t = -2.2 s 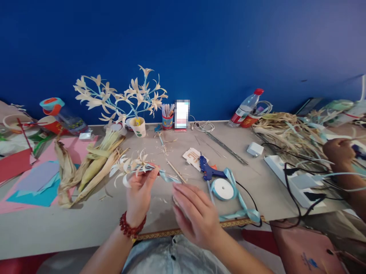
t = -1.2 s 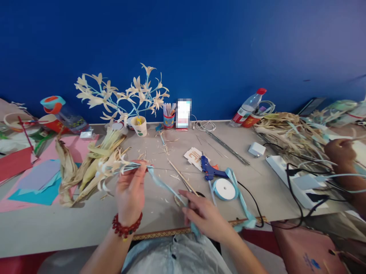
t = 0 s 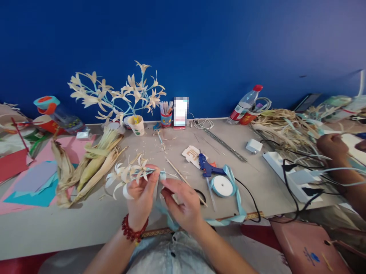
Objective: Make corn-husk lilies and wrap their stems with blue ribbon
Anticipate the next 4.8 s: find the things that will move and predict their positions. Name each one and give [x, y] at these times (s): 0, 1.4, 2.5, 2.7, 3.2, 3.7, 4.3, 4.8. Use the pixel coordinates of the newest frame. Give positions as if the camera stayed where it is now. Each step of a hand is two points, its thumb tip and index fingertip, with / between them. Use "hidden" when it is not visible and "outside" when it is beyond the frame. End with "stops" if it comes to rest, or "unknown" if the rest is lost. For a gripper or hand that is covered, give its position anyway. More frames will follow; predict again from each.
bunch of corn-husk lilies with blue stems: [135, 173] [146, 178] [142, 172] [144, 171] [148, 163] [146, 165] [145, 171] [147, 167]
light blue ribbon: [170, 215] [181, 200] [178, 203] [176, 202] [174, 193] stops
left hand: [157, 172]/[157, 170] [163, 182]/[152, 178] [158, 186]/[159, 189] [159, 182]/[161, 185] [161, 177]/[160, 172] [161, 179]/[158, 182] [165, 181]/[166, 179] [165, 179]/[168, 179]
right hand: [167, 194]/[160, 183] [175, 185]/[184, 185] [169, 190]/[174, 191] [168, 187]/[173, 189] [174, 181]/[177, 183] [175, 184]/[175, 187] [174, 184]/[174, 186] [177, 182]/[172, 181]

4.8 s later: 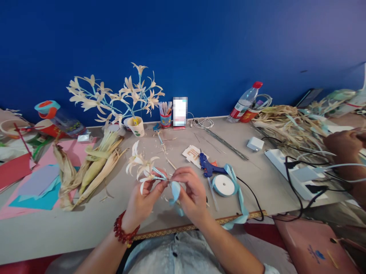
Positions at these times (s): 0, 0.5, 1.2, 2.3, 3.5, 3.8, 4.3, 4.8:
bunch of corn-husk lilies with blue stems: [148, 168] [143, 172] [145, 159] [141, 164] [147, 169] [147, 168] stops
light blue ribbon: [176, 193] [192, 178] [175, 187] [200, 162] [173, 193] [166, 196] [175, 194] [175, 197]
left hand: [166, 180]/[168, 180] [156, 180]/[155, 178] [161, 179]/[161, 178] [154, 183]/[155, 184] [160, 190]/[160, 189] [161, 189]/[161, 186] [162, 186]/[162, 188] [161, 185]/[161, 184]
right hand: [177, 183]/[173, 182] [189, 170]/[186, 177] [171, 188]/[166, 175] [202, 163]/[196, 154] [159, 196]/[164, 184] [163, 188]/[171, 190] [163, 191]/[168, 193] [162, 189]/[164, 190]

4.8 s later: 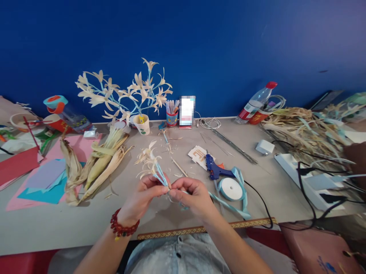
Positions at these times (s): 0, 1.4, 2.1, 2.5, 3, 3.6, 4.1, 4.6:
bunch of corn-husk lilies with blue stems: [155, 165] [166, 160] [164, 156] [159, 159] [158, 161] [156, 164] [151, 161] [160, 157]
light blue ribbon: [183, 199] [183, 194] [183, 189] [182, 190] [187, 186] [181, 199] [185, 190] [180, 199]
left hand: [168, 187]/[168, 186] [169, 185]/[170, 188] [171, 180]/[168, 175] [167, 178]/[168, 181] [170, 182]/[171, 185] [168, 185]/[167, 187] [165, 179]/[164, 182] [166, 183]/[166, 187]
right hand: [169, 191]/[171, 191] [170, 191]/[172, 195] [172, 184]/[172, 187] [174, 187]/[174, 188] [174, 188]/[177, 187] [170, 191]/[171, 193] stops

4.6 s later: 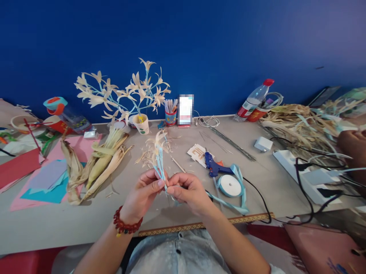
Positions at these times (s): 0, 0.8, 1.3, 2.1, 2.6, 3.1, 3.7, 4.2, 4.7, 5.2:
bunch of corn-husk lilies with blue stems: [158, 155] [158, 153] [159, 154] [153, 156] [154, 157] [147, 156] [145, 157] [151, 158] [154, 159] [155, 158]
light blue ribbon: [180, 196] [181, 187] [182, 187] [181, 192] [188, 182] [177, 203] stops
single corn-husk lily: [165, 135] [165, 135] [165, 135] [165, 135] [165, 135] [164, 136] [168, 143] [170, 168] stops
left hand: [165, 180]/[165, 184] [161, 174]/[152, 178] [167, 177]/[165, 175] [166, 176]/[166, 174] [165, 174]/[165, 173] [159, 173]/[158, 173] [158, 174]/[156, 175] [163, 180]/[160, 180] [166, 181]/[163, 180] [167, 180]/[164, 180]
right hand: [167, 188]/[169, 190] [175, 182]/[173, 184] [175, 182]/[173, 183] [175, 187]/[173, 189] [169, 196]/[167, 196] [170, 143]/[171, 144] [170, 143]/[173, 147] [172, 177]/[173, 172] [168, 179]/[172, 178] [170, 176]/[174, 177]

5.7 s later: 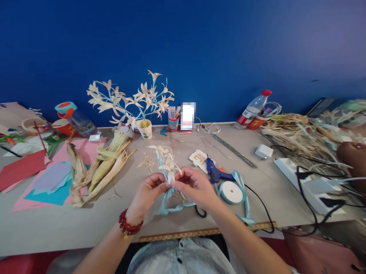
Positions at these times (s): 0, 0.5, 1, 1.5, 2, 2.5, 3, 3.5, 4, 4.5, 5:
bunch of corn-husk lilies with blue stems: [164, 161] [159, 160] [158, 160] [160, 160] [159, 160] [159, 161] [159, 163] [157, 163] stops
single corn-husk lily: [171, 172] [162, 173] [167, 178] [167, 171] hidden hidden hidden hidden hidden hidden hidden
right hand: [172, 182]/[176, 183] [168, 183]/[170, 183] [169, 185]/[174, 183] [168, 184]/[175, 180] [164, 184]/[171, 183] [167, 186]/[168, 185] [168, 189]/[172, 186] [174, 191]/[173, 188] [175, 188]/[174, 190] [176, 189]/[173, 185] [177, 188]/[174, 188]

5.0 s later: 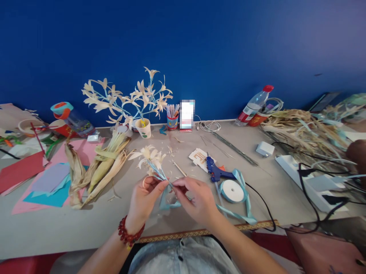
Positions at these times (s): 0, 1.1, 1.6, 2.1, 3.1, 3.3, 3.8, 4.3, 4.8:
bunch of corn-husk lilies with blue stems: [153, 164] [152, 170] [150, 172] [144, 168] [150, 167] [149, 168] [157, 169] [187, 143] [190, 146]
light blue ribbon: [177, 205] [177, 205] [225, 199] [226, 206] [206, 177] [206, 177] [206, 177] [200, 193] [202, 193]
blue hot glue gun: [215, 171] [215, 171] [215, 171] [215, 171] [216, 166] [222, 163] [220, 160] [209, 166] [246, 149]
small glue-stained paper card: [198, 158] [198, 158] [198, 158] [198, 158] [198, 158] [205, 147] [203, 144] [197, 154] [203, 160]
left hand: [167, 181]/[166, 181] [169, 186]/[168, 184] [168, 186]/[166, 184] [164, 184]/[162, 180] [167, 183]/[166, 182] [166, 183]/[166, 182] [171, 189]/[171, 187] [197, 157]/[193, 158] [197, 161]/[194, 160]
right hand: [177, 189]/[173, 188] [249, 183]/[244, 180] [283, 185]/[275, 181] [271, 196]/[268, 197] [223, 174]/[217, 167] [227, 170]/[222, 161] [229, 166]/[222, 156] [221, 172]/[212, 164] [237, 157]/[234, 152]

